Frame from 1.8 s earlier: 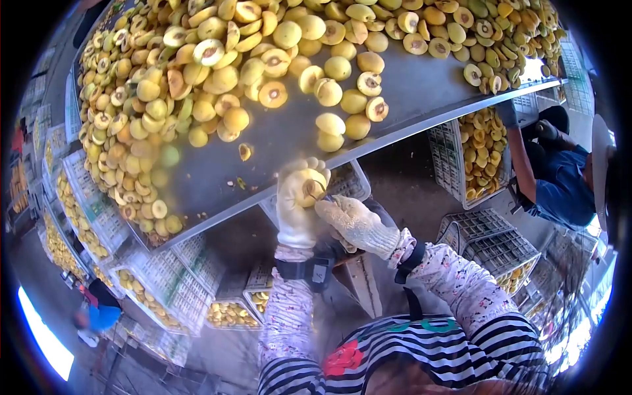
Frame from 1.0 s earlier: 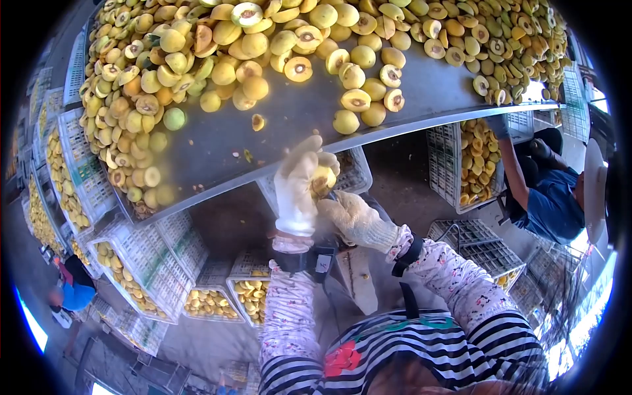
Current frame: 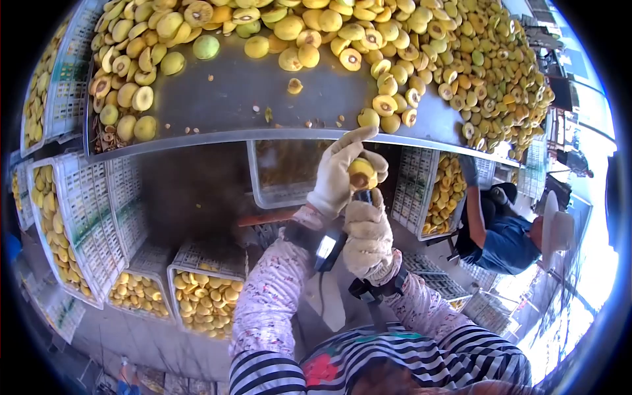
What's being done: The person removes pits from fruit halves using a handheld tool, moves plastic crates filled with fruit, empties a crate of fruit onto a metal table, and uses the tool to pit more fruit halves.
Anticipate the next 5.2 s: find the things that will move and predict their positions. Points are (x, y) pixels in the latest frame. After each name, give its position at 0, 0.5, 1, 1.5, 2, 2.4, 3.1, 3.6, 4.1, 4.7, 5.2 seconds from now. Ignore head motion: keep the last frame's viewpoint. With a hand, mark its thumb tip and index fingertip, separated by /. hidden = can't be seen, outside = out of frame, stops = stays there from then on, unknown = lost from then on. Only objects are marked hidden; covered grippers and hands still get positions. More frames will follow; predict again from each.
wooden-handled pitting tool: (363, 197) (333, 196) (320, 193) (376, 190) (381, 174) (330, 179) (300, 212) (310, 230) (315, 217) (315, 191) (335, 88)
yellow peach half: (361, 175) (275, 208) hidden hidden hidden hidden hidden hidden hidden hidden hidden
yellow peach half: (290, 60) (290, 60) (290, 60) (290, 60) (312, 76) (330, 157) (297, 195) (313, 216) (324, 201) (259, 233) (208, 286)
left hand: (359, 144)/(375, 134) (273, 202)/(274, 190) (147, 277)/(150, 273) (285, 72)/(286, 62) (322, 56)/(322, 56) (318, 131)/(330, 131) (285, 169)/(304, 164) (317, 193)/(331, 182) (337, 178)/(352, 175) (259, 231)/(255, 216) (201, 289)/(200, 275)
right hand: (379, 190)/(380, 218) (335, 191)/(332, 213) (308, 195)/(310, 208) (380, 193)/(382, 206) (394, 170)/(393, 181) (346, 174)/(336, 172) (298, 228)/(290, 229) (315, 244)/(315, 247) (333, 216)/(336, 241) (319, 192)/(318, 214) (340, 169)/(337, 174)

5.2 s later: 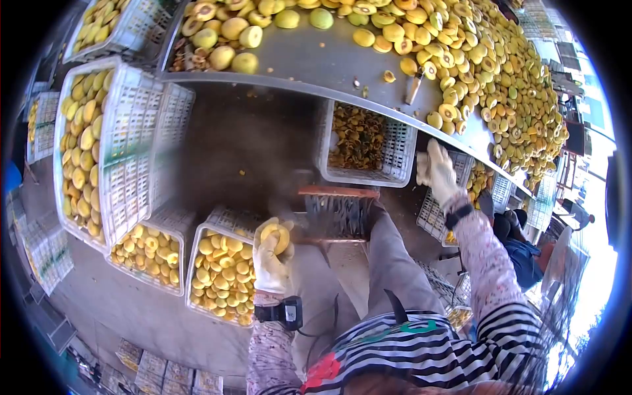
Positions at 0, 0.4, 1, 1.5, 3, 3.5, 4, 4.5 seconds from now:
yellow peach half: (274, 237) (254, 292) (239, 321) hidden hidden hidden hidden hidden
left hand: (272, 235)/(272, 220) (256, 293)/(248, 273) (233, 318)/(234, 314) (183, 324)/(183, 317) (138, 241)/(132, 232) (154, 252)/(148, 241) (175, 277)/(174, 272) (159, 258)/(144, 247)
right hand: (431, 142)/(422, 149) (348, 266)/(345, 265) (350, 310)/(351, 309) (309, 343)/(311, 344) (214, 331)/(215, 332) (209, 329)/(210, 332) (212, 333)/(213, 335) (218, 332)/(218, 334)

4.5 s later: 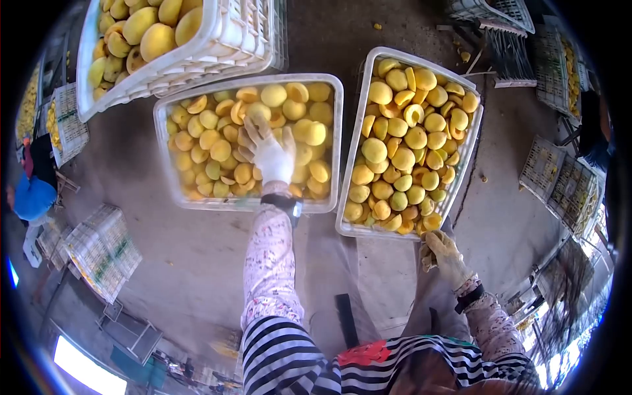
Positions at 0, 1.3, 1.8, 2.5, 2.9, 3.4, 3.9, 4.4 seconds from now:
white crate full of peach halves: (411, 145) (411, 145) (411, 145) (410, 144) (404, 145) (401, 150) (367, 166) (289, 170)
left hand: (292, 127)/(262, 110) (234, 158)/(213, 146) (265, 161)/(236, 147) (365, 227)/(367, 223) (382, 224)/(365, 220) (348, 215)/(357, 209) (286, 212)/(290, 209) (209, 206)/(216, 207)
right hand: (431, 233)/(425, 242) (410, 221)/(408, 229) (413, 221)/(412, 226) (424, 73)/(431, 62) (424, 66)/(421, 56) (435, 67)/(434, 67) (435, 92)/(432, 94) (329, 115)/(335, 117)

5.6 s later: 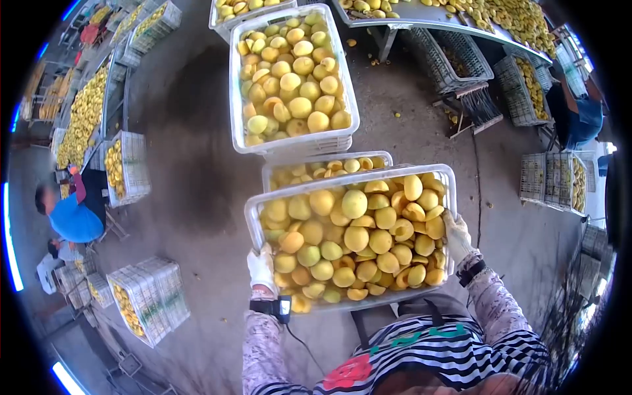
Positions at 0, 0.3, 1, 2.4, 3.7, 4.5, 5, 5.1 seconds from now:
white crate full of peach halves: (354, 239) (334, 214) (348, 200) stops
small folding stool: (476, 109) (476, 109) (476, 109) (476, 109) (476, 109) (476, 109) (482, 125) (481, 129)
orange-yellow peach half: hidden hidden hidden hidden hidden (493, 71) (480, 12) (484, 11)
left hand: (266, 243)/(271, 244) (251, 209)/(252, 213) (485, 176)/(479, 169) (416, 7)/(413, 2) (431, 23)/(431, 18) (437, 22)/(438, 18) stops
right hand: (445, 211)/(443, 214) (420, 190)/(419, 197) (502, 147)/(498, 152) (490, 59)/(492, 65) (470, 111)/(467, 116) (495, 69)/(488, 74) (481, 121)/(477, 121) (482, 126)/(479, 128)

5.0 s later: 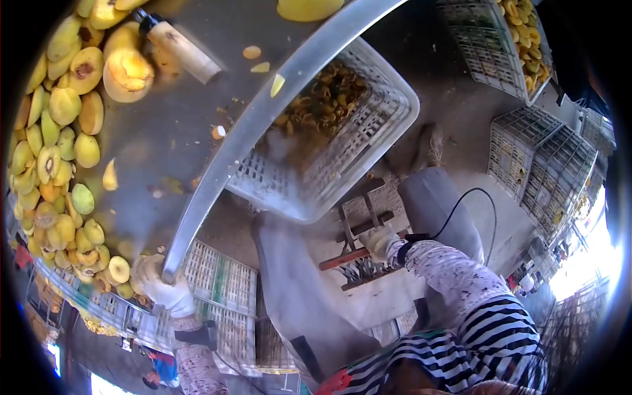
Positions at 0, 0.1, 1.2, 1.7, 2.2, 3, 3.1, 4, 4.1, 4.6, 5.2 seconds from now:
small folding stool: (367, 265) (367, 264) (373, 274) (361, 308) hidden hidden hidden hidden hidden hidden hidden
orange-yellow peach half: (128, 74) (138, 12) (138, 12) (138, 12) (138, 12) (138, 12) (138, 12) outside hidden (552, 244) (495, 296)
left hand: (173, 264)/(160, 259) (173, 264)/(160, 259) (159, 318)/(151, 320) (160, 319)/(152, 323) (174, 331)/(169, 332) outside outside unknown
right hand: (367, 250)/(364, 240) (371, 250)/(369, 248) (384, 286)/(380, 264) (363, 308)/(349, 281) (371, 288)/(356, 257) unknown

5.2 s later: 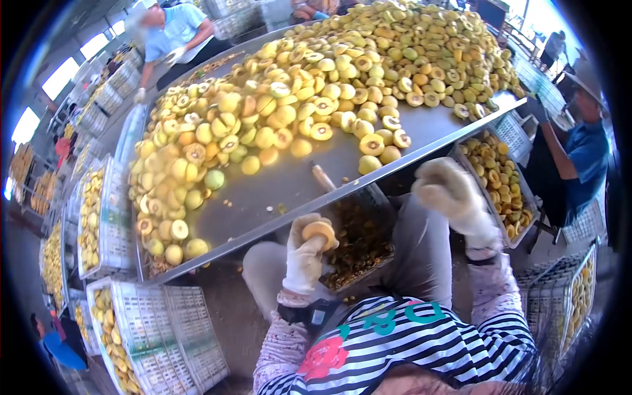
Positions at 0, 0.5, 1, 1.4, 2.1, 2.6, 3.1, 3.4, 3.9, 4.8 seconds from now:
orange-yellow peach half: (319, 234) (334, 235) (223, 181) (228, 172) (228, 172) hidden hidden hidden hidden hidden
nearly empty white plastic crate: (131, 133) (131, 133) (131, 133) (131, 133) (156, 119) (198, 121) (212, 132) (171, 181) (156, 367) (221, 370)
left hand: (321, 237)/(317, 218) (319, 237)/(316, 219) (192, 208)/(163, 194) (133, 143)/(89, 134) (136, 132)/(128, 125) (190, 255)/(180, 248) (128, 206)/(128, 198) (77, 282)/(66, 270) unknown
right hand: (426, 187)/(425, 176) (342, 178)/(345, 169) (335, 172)/(342, 161) (336, 173)/(343, 164) (338, 172)/(345, 160) (262, 65)/(279, 57) (242, 101)/(254, 72) (235, 150)/(243, 97) (236, 381)/(238, 379) (264, 352)/(264, 346)

